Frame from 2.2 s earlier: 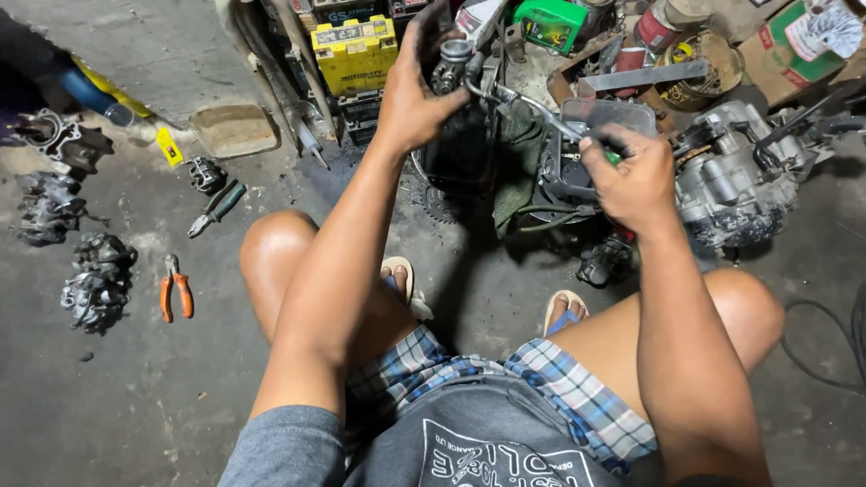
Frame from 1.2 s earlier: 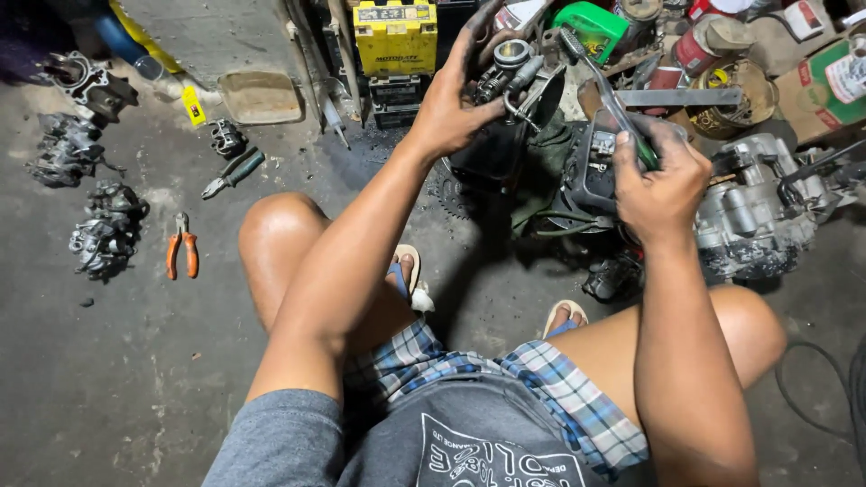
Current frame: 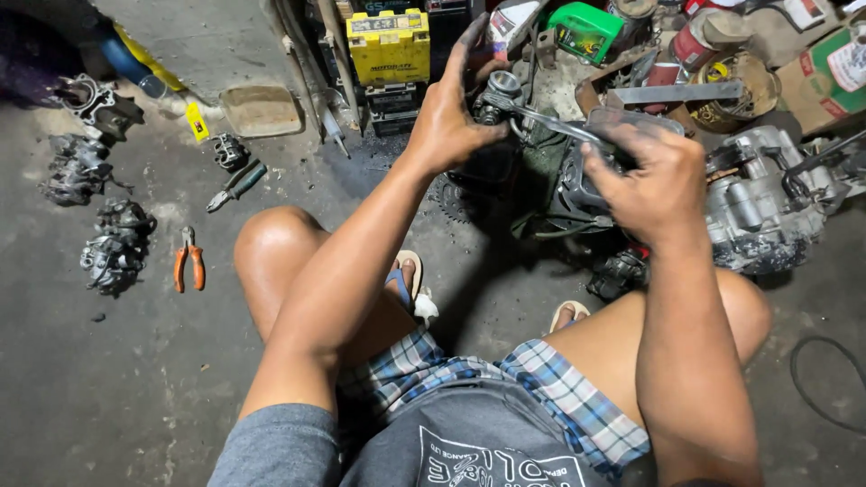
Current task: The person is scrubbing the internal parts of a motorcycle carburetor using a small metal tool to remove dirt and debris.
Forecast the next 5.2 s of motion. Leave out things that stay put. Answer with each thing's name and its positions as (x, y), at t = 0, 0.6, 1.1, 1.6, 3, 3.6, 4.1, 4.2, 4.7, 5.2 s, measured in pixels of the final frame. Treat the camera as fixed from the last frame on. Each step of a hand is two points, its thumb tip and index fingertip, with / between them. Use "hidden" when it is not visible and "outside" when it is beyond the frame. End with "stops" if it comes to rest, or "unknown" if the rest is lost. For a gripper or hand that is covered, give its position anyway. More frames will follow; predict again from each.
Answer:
silver metal carburetor body: (498, 100) (492, 97) (499, 121) (496, 124) (481, 131) (486, 131) (498, 112) (495, 104) (498, 100) (510, 86)
green-handled toothbrush: (562, 127) (579, 123) (544, 131) (531, 136) (532, 152) (527, 146) (554, 125) (548, 123) (552, 119) (578, 114)
left hand: (508, 130)/(478, 17) (493, 120)/(483, 52) (482, 149)/(502, 93) (479, 122)/(492, 119) (471, 130)/(475, 92) (449, 114)/(480, 80) (453, 93)/(485, 77) (458, 90)/(484, 69) (452, 87)/(483, 65) (489, 100)/(497, 63)
right hand: (586, 148)/(600, 127) (602, 138)/(609, 121) (551, 142)/(566, 135) (538, 150)/(547, 154) (547, 180)/(555, 167) (533, 171)/(542, 157) (559, 141)/(578, 124) (556, 143)/(575, 126) (563, 145)/(578, 125) (581, 131)/(591, 115)

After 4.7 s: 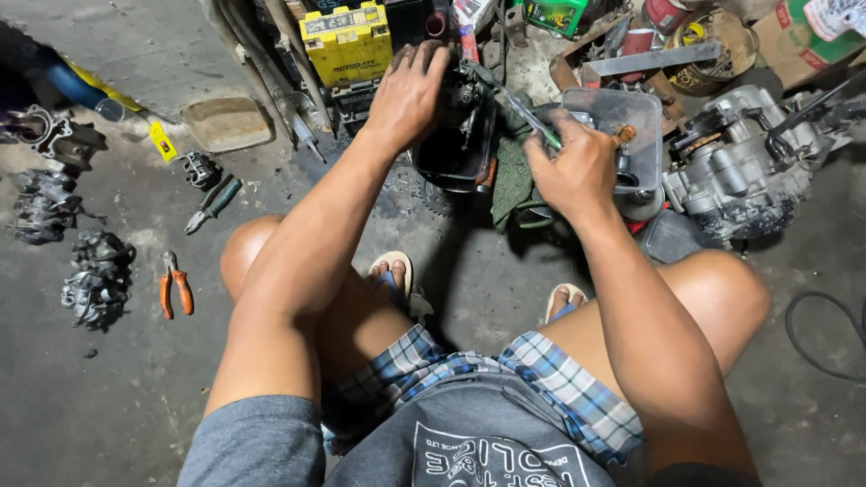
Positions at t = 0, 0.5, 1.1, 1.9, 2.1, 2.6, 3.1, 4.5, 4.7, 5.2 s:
silver metal carburetor body: (464, 92) (474, 77) (476, 70) (492, 81) (487, 87) (486, 88) (476, 74) (468, 70) (468, 68) (468, 62)
green-handled toothbrush: (521, 108) (546, 101) (537, 82) (538, 60) (534, 63) (527, 63) (534, 60) (513, 152) (521, 141) (588, 77)
left hand: (414, 83)/(443, 56) (454, 93)/(457, 54) (463, 98)/(463, 52) (469, 102)/(482, 57) (478, 103)/(478, 68) (471, 128)/(472, 49) (490, 118)/(443, 16) (484, 112)/(459, 29) (482, 111)/(457, 28) (475, 102)/(449, 34)
right hand: (535, 134)/(548, 111) (551, 119)/(560, 100) (553, 119)/(557, 102) (548, 96)/(548, 96) (541, 99)/(543, 96) (536, 98)/(540, 98) (540, 96)/(542, 92) (515, 160)/(528, 140) (524, 147)/(538, 131) (612, 100)/(610, 100)

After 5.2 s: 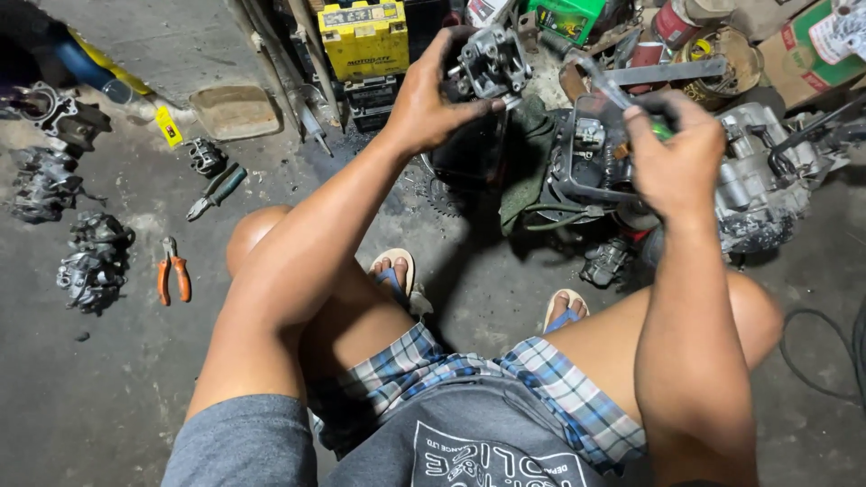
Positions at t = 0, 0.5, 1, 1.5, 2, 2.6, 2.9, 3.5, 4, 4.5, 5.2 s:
silver metal carburetor body: (492, 65) (499, 78) (506, 79) (503, 87) (505, 83) (495, 62) (487, 53) (498, 76) (498, 76) (502, 86) (497, 156)
green-handled toothbrush: (609, 87) (609, 94) (605, 103) (614, 92) (600, 92) (604, 87) (583, 111) (551, 127) (570, 119) (556, 130) (594, 150)
left hand: (496, 105)/(476, 37) (494, 107)/(495, 63) (504, 108)/(497, 62) (487, 130)/(492, 57) (516, 124)/(489, 51) (510, 103)/(468, 47) (502, 94)/(462, 45) (512, 114)/(471, 67) (509, 105)/(472, 65) (511, 125)/(479, 75) (491, 169)/(496, 120)
right hand: (631, 110)/(629, 111) (640, 121)/(640, 109) (637, 131)/(637, 113) (646, 120)/(648, 110) (629, 126)/(630, 114) (632, 122)/(634, 108) (615, 139)/(620, 113) (580, 158)/(579, 135) (593, 148)/(600, 128) (585, 158)/(594, 136) (612, 154)/(623, 144)

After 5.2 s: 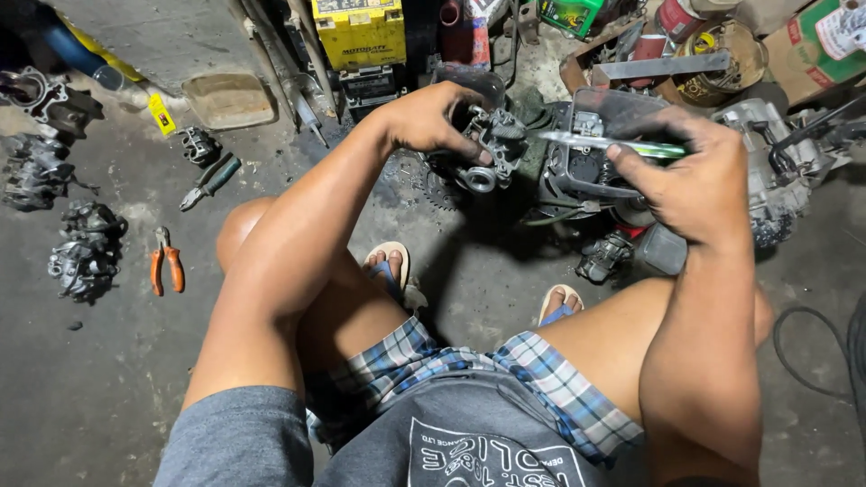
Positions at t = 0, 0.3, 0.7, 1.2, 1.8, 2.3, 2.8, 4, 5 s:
silver metal carburetor body: (494, 146) (492, 154) (494, 144) (469, 73) (458, 57) (481, 51) (479, 39) (467, 28) (473, 33)
green-handled toothbrush: (593, 142) (579, 147) (572, 142) (565, 120) (580, 83) (577, 85) (582, 92) (564, 98) (600, 101)
left hand: (487, 159)/(494, 109) (488, 175)/(495, 116) (482, 173)/(494, 99) (468, 106)/(435, 28) (460, 45)/(424, 40) (468, 33)/(434, 37) (492, 70)/(446, 35) (482, 60)/(429, 32) (490, 62)/(433, 29)
right hand: (612, 147)/(623, 136) (597, 151)/(602, 139) (602, 147)/(605, 135) (579, 126)/(585, 119) (603, 96)/(607, 96) (597, 100)/(600, 96) (603, 110)/(607, 101) (593, 123)/(601, 109) (603, 103)/(606, 99)

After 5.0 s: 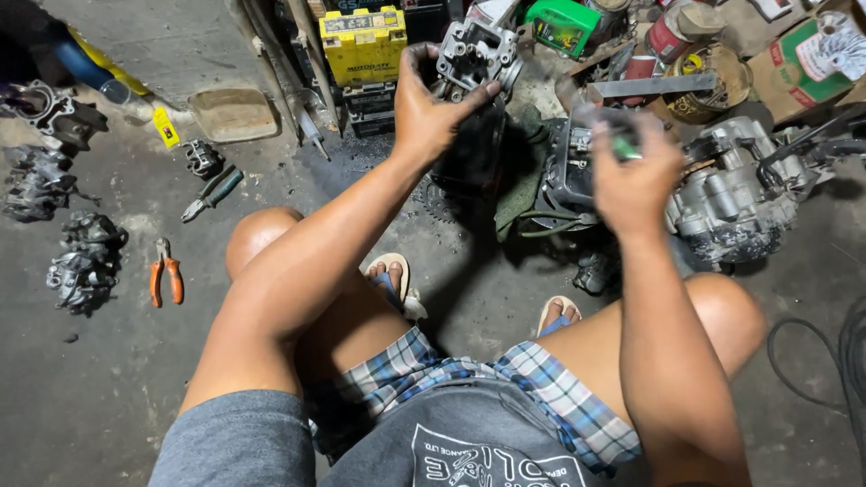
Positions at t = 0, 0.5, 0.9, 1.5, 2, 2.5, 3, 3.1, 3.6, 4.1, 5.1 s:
silver metal carburetor body: (476, 58) (470, 56) (474, 64) (482, 77) (480, 82) (468, 79) (465, 77) (467, 79) (468, 81) (454, 67) (458, 71)
green-handled toothbrush: (595, 122) (543, 149) (584, 93) (586, 106) (586, 99) (568, 103) (582, 105) (575, 107) (574, 104) (569, 107) (504, 173)
left hand: (492, 85)/(439, 54) (481, 81)/(434, 57) (490, 89)/(438, 63) (497, 101)/(449, 72) (441, 45)/(447, 65) (424, 44)/(445, 65) (420, 44)/(448, 60) (424, 42)/(452, 55) (423, 45)/(442, 52) (411, 47)/(416, 35) (426, 45)/(425, 32)
right hand: (599, 123)/(602, 120) (542, 149)/(556, 139) (613, 118)/(616, 116) (614, 128)/(615, 118) (605, 124)/(609, 116) (599, 131)/(602, 119) (614, 130)/(620, 119) (611, 133)/(615, 123) (608, 133)/(611, 120) (590, 143)/(597, 126) (503, 182)/(515, 166)

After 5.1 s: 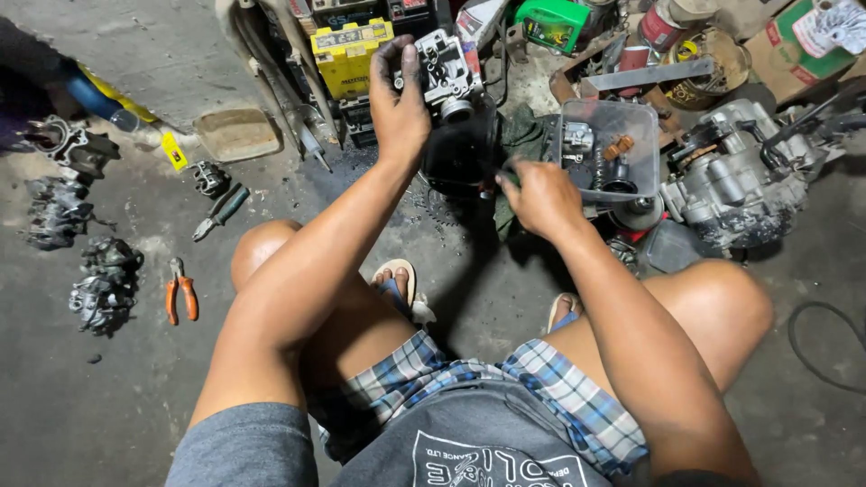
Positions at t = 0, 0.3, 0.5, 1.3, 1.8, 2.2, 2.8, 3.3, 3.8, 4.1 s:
silver metal carburetor body: (442, 74) (438, 85) (440, 88) (449, 92) (446, 92) (443, 94) (443, 88) (445, 91) (440, 87) (436, 82)
green-handled toothbrush: (498, 172) (530, 133) (565, 101) (536, 130) (546, 129) (551, 135) (564, 117) (558, 114) (555, 123) (578, 105)
left hand: (408, 52)/(408, 40) (382, 50)/(398, 50) (384, 44)/(412, 42) (394, 46)/(424, 45) (391, 47)/(418, 47) (394, 42)/(415, 39) (384, 33)/(410, 33) (387, 34)/(419, 29) (382, 31)/(414, 29) (374, 30)/(406, 25)
right hand: (498, 180)/(509, 164) (536, 139)/(541, 130) (593, 117)/(602, 111) (568, 144)/(569, 137) (572, 141)/(577, 132) (580, 144)/(585, 136) (593, 132)/(594, 122) (592, 135)/(595, 123) (587, 143)/(587, 132) (612, 125)/(612, 117)

